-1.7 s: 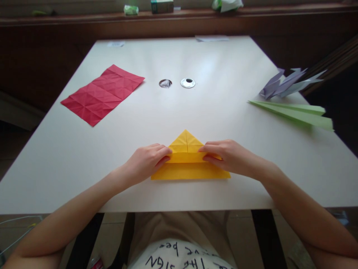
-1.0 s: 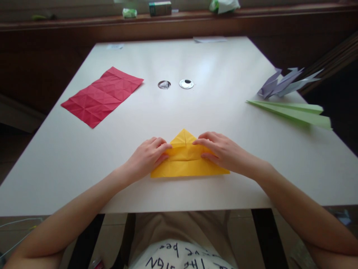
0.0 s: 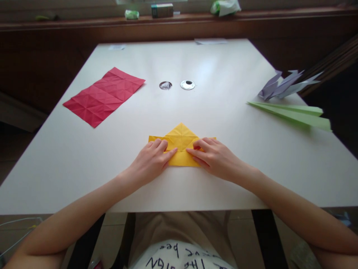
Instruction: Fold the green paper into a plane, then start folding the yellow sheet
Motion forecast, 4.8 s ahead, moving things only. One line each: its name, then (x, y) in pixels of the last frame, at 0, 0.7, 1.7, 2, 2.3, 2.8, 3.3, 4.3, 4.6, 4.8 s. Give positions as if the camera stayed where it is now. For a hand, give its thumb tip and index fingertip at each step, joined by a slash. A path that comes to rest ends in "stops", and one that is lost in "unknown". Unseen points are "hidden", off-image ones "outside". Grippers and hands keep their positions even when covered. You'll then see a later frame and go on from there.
yellow origami paper: (182, 147) (182, 148) (182, 148) (182, 148) (181, 148) (181, 147) (178, 149) (178, 151) (172, 134) (175, 135)
left hand: (171, 157)/(176, 150) (149, 156)/(152, 153) (148, 157)/(148, 156) (149, 155)/(146, 158) (157, 149)/(152, 155) (175, 164)/(180, 152) (170, 159)/(178, 152) (167, 156)/(173, 150) (163, 143)/(167, 138) (166, 145)/(171, 137)
right hand: (194, 156)/(187, 152) (204, 157)/(197, 155) (217, 152)/(223, 159) (216, 151)/(224, 158) (204, 147)/(216, 153) (203, 146)/(197, 138) (199, 156)/(193, 154) (199, 154)/(195, 137) (194, 160)/(190, 141) (192, 162)/(185, 157)

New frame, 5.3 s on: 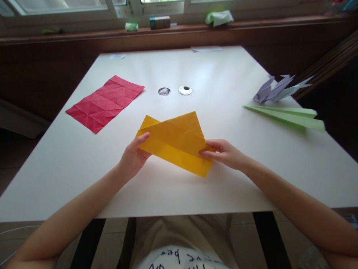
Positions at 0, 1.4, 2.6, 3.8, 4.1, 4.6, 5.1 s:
yellow origami paper: (177, 142) (181, 151) (181, 148) (182, 153) (182, 153) (181, 149) (181, 147)
left hand: (150, 134)/(159, 130) (177, 174)/(179, 159) (176, 169)/(183, 162) (155, 166)/(161, 163) (152, 166)/(156, 163) (155, 162)/(154, 163) (156, 152)/(153, 153)
right hand: (201, 153)/(192, 151) (194, 161)/(187, 158) (190, 164)/(185, 162) (220, 160)/(210, 157) (223, 160)/(215, 156) (221, 155)/(216, 155) (213, 145)/(214, 148)

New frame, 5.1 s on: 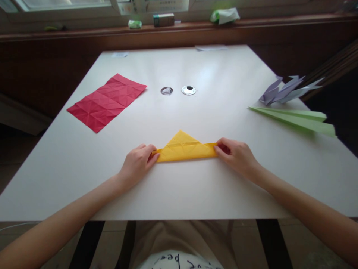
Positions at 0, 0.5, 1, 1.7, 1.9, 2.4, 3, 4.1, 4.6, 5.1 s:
yellow origami paper: (183, 149) (186, 148) (181, 139) (181, 135) (180, 132) (182, 132) (193, 130) (198, 140) (186, 140) (189, 142)
left hand: (157, 154)/(154, 155) (163, 158)/(182, 153) (181, 168)/(184, 150) (172, 155)/(168, 140) (181, 146)/(175, 136) (171, 138)/(173, 137) (180, 147)/(183, 137) (176, 146)/(178, 123) (173, 138)/(178, 124) (174, 143)/(180, 128)
right hand: (217, 147)/(218, 151) (213, 147)/(204, 140) (186, 170)/(183, 147) (197, 157)/(201, 134) (188, 151)/(196, 135) (190, 134)/(203, 120) (186, 147)/(186, 140) (190, 144)/(194, 132) (203, 137)/(196, 125) (210, 138)/(200, 130)

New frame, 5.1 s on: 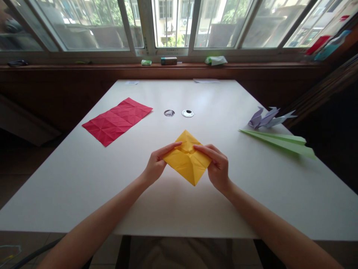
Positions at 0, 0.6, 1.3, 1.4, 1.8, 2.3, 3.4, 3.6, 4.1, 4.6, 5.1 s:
yellow origami paper: (187, 157) (186, 153) (188, 164) (189, 165) (191, 166) (194, 160) (185, 151) (185, 151) (179, 146) (187, 150) (186, 147)
left hand: (174, 158)/(180, 145) (170, 144)/(180, 145) (181, 155)/(181, 161) (181, 156)/(181, 163) (183, 157)/(182, 166) (186, 161)/(187, 161) (177, 153)/(175, 156) (177, 154)/(176, 157) (178, 151)/(175, 152) (180, 157)/(184, 151) (186, 165)/(181, 145)
right hand: (204, 155)/(196, 148) (206, 157)/(195, 149) (196, 152)/(196, 153) (197, 150)/(197, 155) (205, 146)/(198, 149) (212, 142)/(206, 139) (185, 168)/(183, 169) (185, 167)/(181, 168) (182, 170)/(184, 160) (195, 155)/(193, 153) (191, 156)/(191, 154)

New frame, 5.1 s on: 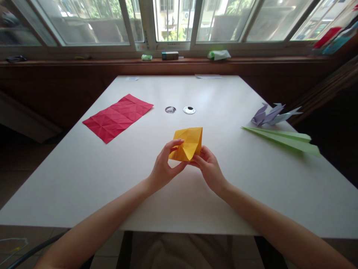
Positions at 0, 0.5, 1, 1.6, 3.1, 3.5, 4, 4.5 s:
yellow origami paper: (188, 144) (189, 143) (186, 145) (181, 146) (176, 150) (183, 147) (185, 141) (185, 143)
left hand: (188, 162)/(183, 142) (175, 149)/(180, 142) (187, 160)/(185, 147) (188, 162)/(188, 146) (184, 162)/(185, 148) (180, 158)/(183, 143) (182, 161)/(191, 154) (177, 146)/(174, 151)
right hand: (193, 153)/(193, 151) (195, 155)/(195, 152) (192, 154)/(196, 152) (189, 160)/(193, 154) (188, 167)/(186, 159) (191, 161)/(191, 153) (199, 151)/(196, 147) (193, 154)/(190, 155)

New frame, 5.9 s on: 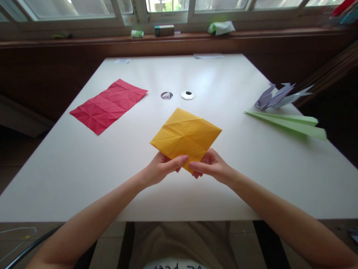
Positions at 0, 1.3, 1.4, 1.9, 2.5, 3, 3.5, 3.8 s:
yellow origami paper: (186, 137) (188, 136) (189, 135) (188, 141) (184, 149) (182, 157) (176, 154) (176, 138)
left hand: (190, 158)/(186, 167) (166, 135)/(173, 137) (172, 137)/(173, 134) (175, 140)/(175, 133) (177, 141)/(175, 141) (178, 144)/(178, 138) (156, 126)/(167, 131) (163, 126)/(166, 124)
right hand: (188, 165)/(186, 168) (184, 158)/(188, 168) (185, 157)/(189, 166) (184, 161)/(193, 168) (183, 169)/(186, 172) (184, 177)/(185, 177) (184, 174)/(192, 180) (186, 153)/(193, 164)

